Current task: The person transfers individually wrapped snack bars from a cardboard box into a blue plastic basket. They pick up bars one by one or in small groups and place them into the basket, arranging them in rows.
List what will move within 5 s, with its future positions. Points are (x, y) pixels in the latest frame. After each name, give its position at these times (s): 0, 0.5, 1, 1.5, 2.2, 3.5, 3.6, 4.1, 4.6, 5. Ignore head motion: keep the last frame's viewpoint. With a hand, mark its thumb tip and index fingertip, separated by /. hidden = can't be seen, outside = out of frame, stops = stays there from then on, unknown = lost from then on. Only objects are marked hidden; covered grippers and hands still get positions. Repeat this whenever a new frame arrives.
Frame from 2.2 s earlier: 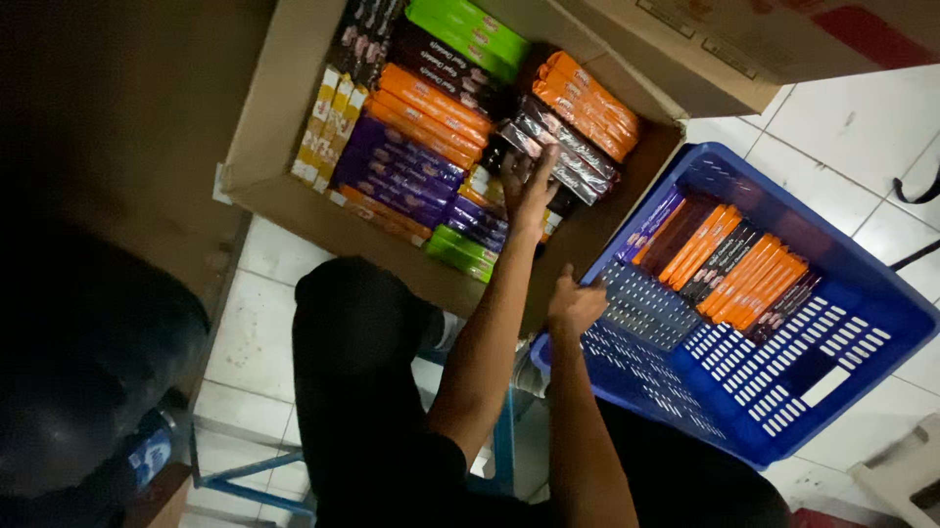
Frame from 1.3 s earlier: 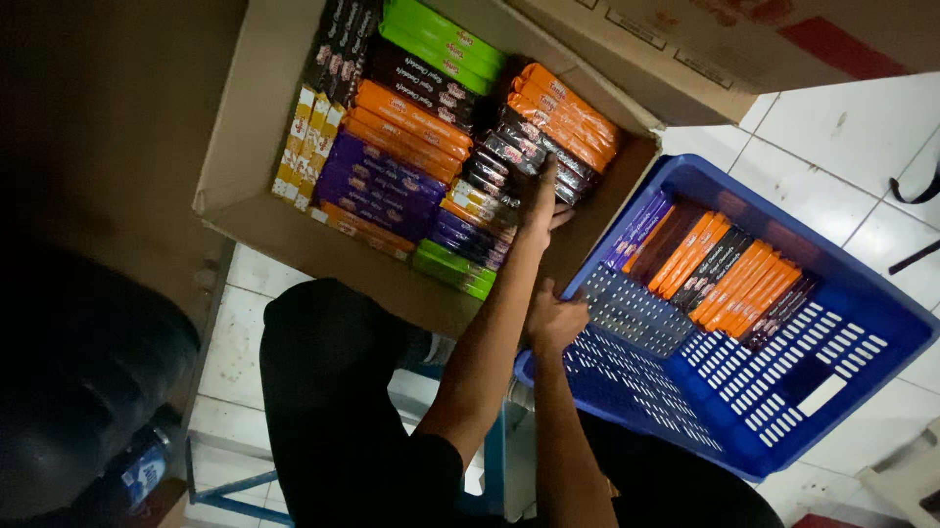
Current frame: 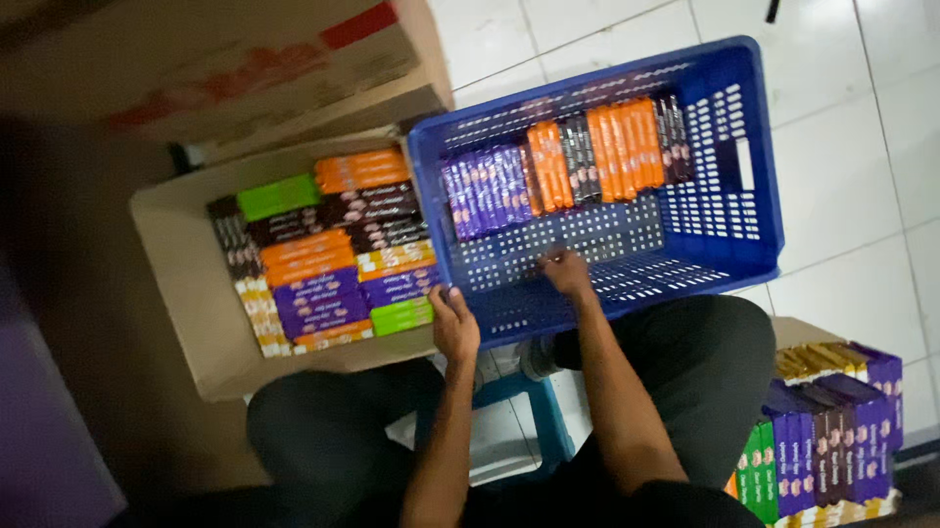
blue plastic basket: (595, 198) (617, 180) (619, 170) (616, 177) (561, 206) (537, 185) (537, 183) (548, 183) (565, 187) (592, 195)
bunch of orange snack bars: (549, 166) (550, 150) (551, 144) (537, 204) (350, 340) (374, 227) stops
left hand: (453, 292)/(441, 285) (452, 294)/(439, 288) (457, 295)/(444, 289) (456, 293)/(443, 287) (357, 317)/(332, 327) (362, 229)/(371, 244) (363, 232)/(375, 246) (364, 232)/(402, 238) (404, 263)/(425, 260) (452, 278)/(443, 264)
right hand: (541, 258)/(544, 257) (539, 186)/(567, 163) (537, 179)/(568, 167) (526, 220)/(543, 207) (410, 329)/(400, 288) (447, 246)/(466, 232) (448, 247)/(468, 234) (448, 246)/(471, 230) (448, 249)/(468, 235) (459, 278)/(459, 263)

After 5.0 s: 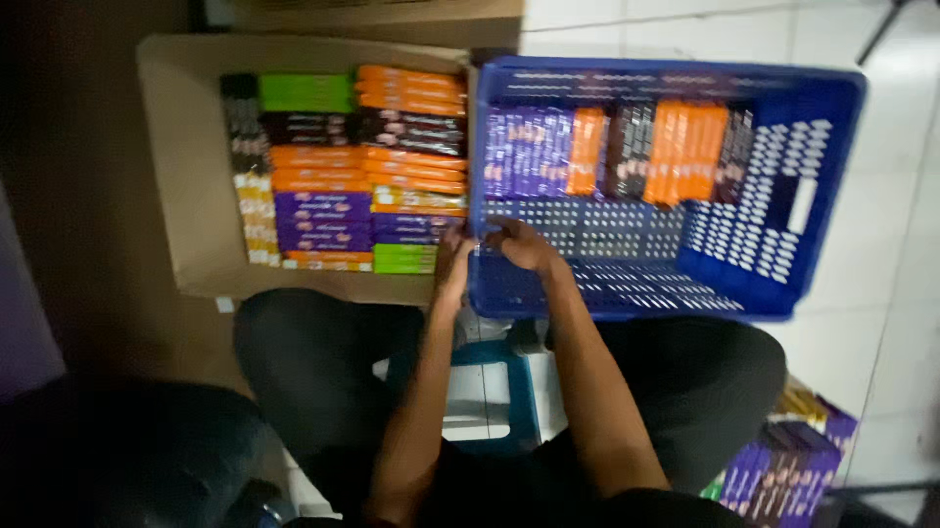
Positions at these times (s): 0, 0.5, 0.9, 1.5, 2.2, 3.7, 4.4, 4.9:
blue plastic basket: (658, 191) (683, 182) (687, 175) (691, 181) (653, 203) (610, 165) (624, 166) (622, 177)
bunch of black snack bars: (632, 150) (632, 150) (639, 129) (617, 166) (430, 230) (414, 196) (419, 194) (410, 198)
left hand: (477, 232)/(469, 215) (483, 232)/(463, 214) (482, 234)/(460, 219) (491, 234)/(470, 220) (451, 228)/(407, 208) (379, 212)/(418, 216) (390, 210)/(420, 209) (417, 220)/(427, 214)
right hand: (487, 235)/(487, 218) (624, 199)/(637, 196) (612, 162)/(664, 145) (605, 175)/(628, 175) (454, 285)/(461, 234) (470, 182)/(503, 186) (472, 184)/(502, 189) (469, 188)/(498, 192)

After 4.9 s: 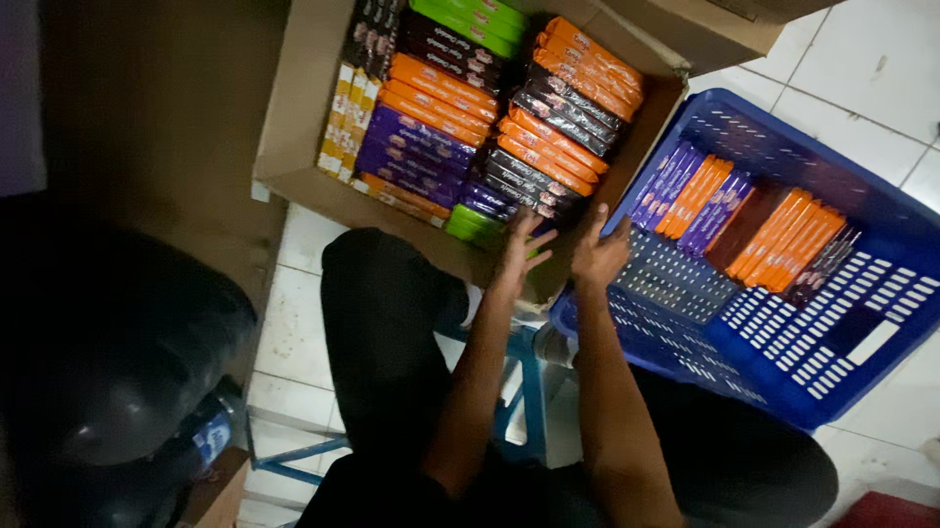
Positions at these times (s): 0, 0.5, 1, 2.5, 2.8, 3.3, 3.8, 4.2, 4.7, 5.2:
blue plastic basket: (749, 261) (783, 292) (793, 286) (787, 286) (787, 286) (780, 272) (770, 258) stops
bunch of orange snack bars: (768, 235) (768, 235) (768, 235) (667, 261) (501, 249) (465, 216) (513, 214) stops
left hand: (530, 212)/(531, 204) (600, 275)/(575, 237) (594, 260)/(586, 231) (669, 287)/(624, 209) (499, 242)/(488, 216) (460, 187)/(462, 190) (502, 196)/(503, 207) (504, 197)/(505, 211) (462, 205)/(498, 212) (468, 208)/(516, 211)
right hand: (602, 206)/(618, 219) (631, 285)/(623, 287) (754, 286)/(762, 289) (643, 318)/(691, 300) (621, 279)/(617, 277) (635, 217)/(611, 230) (634, 212)/(613, 227) (632, 218)/(610, 237) (635, 214)/(612, 233) (632, 208)/(610, 231)

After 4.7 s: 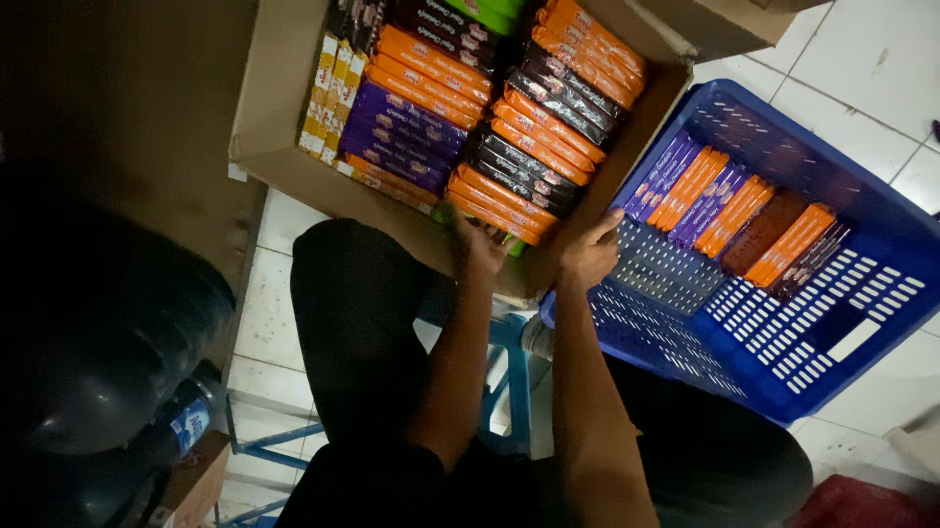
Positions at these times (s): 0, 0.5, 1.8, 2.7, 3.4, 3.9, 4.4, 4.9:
blue plastic basket: (749, 254) (752, 253) (775, 291) (788, 283) (810, 300) (841, 343) (759, 271) (761, 270)
bunch of orange snack bars: (790, 246) (790, 246) (790, 246) (808, 233) (761, 258) (558, 253) (436, 204) (438, 215)
left hand: (447, 192)/(484, 199) (452, 195)/(503, 199) (594, 265)/(577, 221) (585, 254)/(572, 224) (598, 255)/(588, 226) (586, 257)/(538, 202) (464, 197)/(436, 184) (457, 197)/(396, 179)
right hand: (622, 207)/(598, 225) (619, 201)/(597, 223) (673, 292)/(668, 293) (762, 253)/(806, 269) (724, 268)/(743, 289) (562, 320)/(598, 291) (566, 259)/(587, 268) (564, 263)/(579, 274)

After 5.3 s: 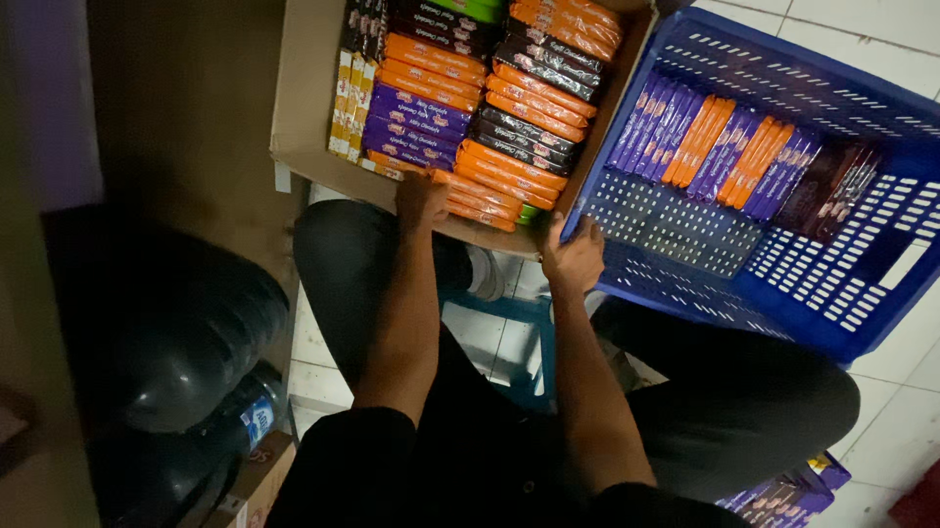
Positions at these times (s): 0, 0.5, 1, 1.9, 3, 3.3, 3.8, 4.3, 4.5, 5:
blue plastic basket: (752, 188) (741, 183) (742, 177) (760, 177) (776, 208) (785, 207) (808, 203) (805, 208) (788, 208) (797, 213)
bunch of orange snack bars: (470, 201) (494, 212) (504, 215) (484, 193) (493, 208) stops
bunch of dark brown snack bars: (843, 194) (843, 194) (843, 194) (843, 194) (843, 194) (832, 190) (821, 185) (823, 192) (778, 192) (610, 207)
left hand: (442, 185)/(423, 183) (467, 200)/(462, 208) (475, 159)/(463, 152) (559, 187)/(560, 141) (565, 208)/(551, 186) (560, 210)/(545, 192) (574, 215)/(554, 200) (573, 215)/(556, 198) (564, 219)/(546, 205) (572, 204)/(558, 180)
right hand: (558, 215)/(577, 228) (556, 214)/(573, 229) (559, 215)/(573, 230) (558, 214)/(574, 230) (722, 240)/(722, 235) (806, 227)/(826, 226) (790, 210)/(842, 223) (808, 204)/(829, 216) (790, 214)/(772, 222) (611, 259)/(635, 222)

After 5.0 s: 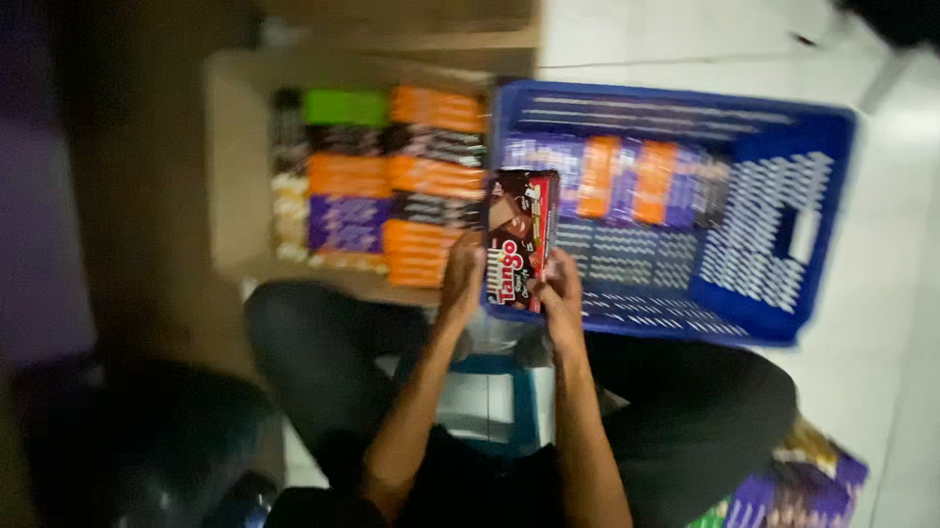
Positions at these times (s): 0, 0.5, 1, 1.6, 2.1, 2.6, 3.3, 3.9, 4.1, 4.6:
blue plastic basket: (664, 210) (625, 216) (640, 198) (623, 193) (632, 196) (655, 197) (674, 212) (685, 204) (678, 202) (654, 182)
bunch of dark brown snack bars: (520, 242) (354, 237) (363, 131) (357, 95) stops
left hand: (479, 245)/(474, 230) (328, 223)/(354, 227) (333, 131)/(362, 134) (350, 94)/(369, 113) (373, 102)/(381, 113) (476, 252)/(468, 231) (502, 244)/(487, 216) (500, 246)/(484, 223) (497, 251)/(480, 232) (508, 243)/(492, 223)
right hand: (525, 285)/(542, 249) (473, 203)/(517, 180) (493, 208)/(527, 197) (486, 210)/(518, 197) (492, 216)/(521, 200) (494, 202)/(508, 193) (565, 296)/(556, 297) (559, 222)/(573, 206) (534, 186)/(541, 156) (515, 165)/(533, 156)

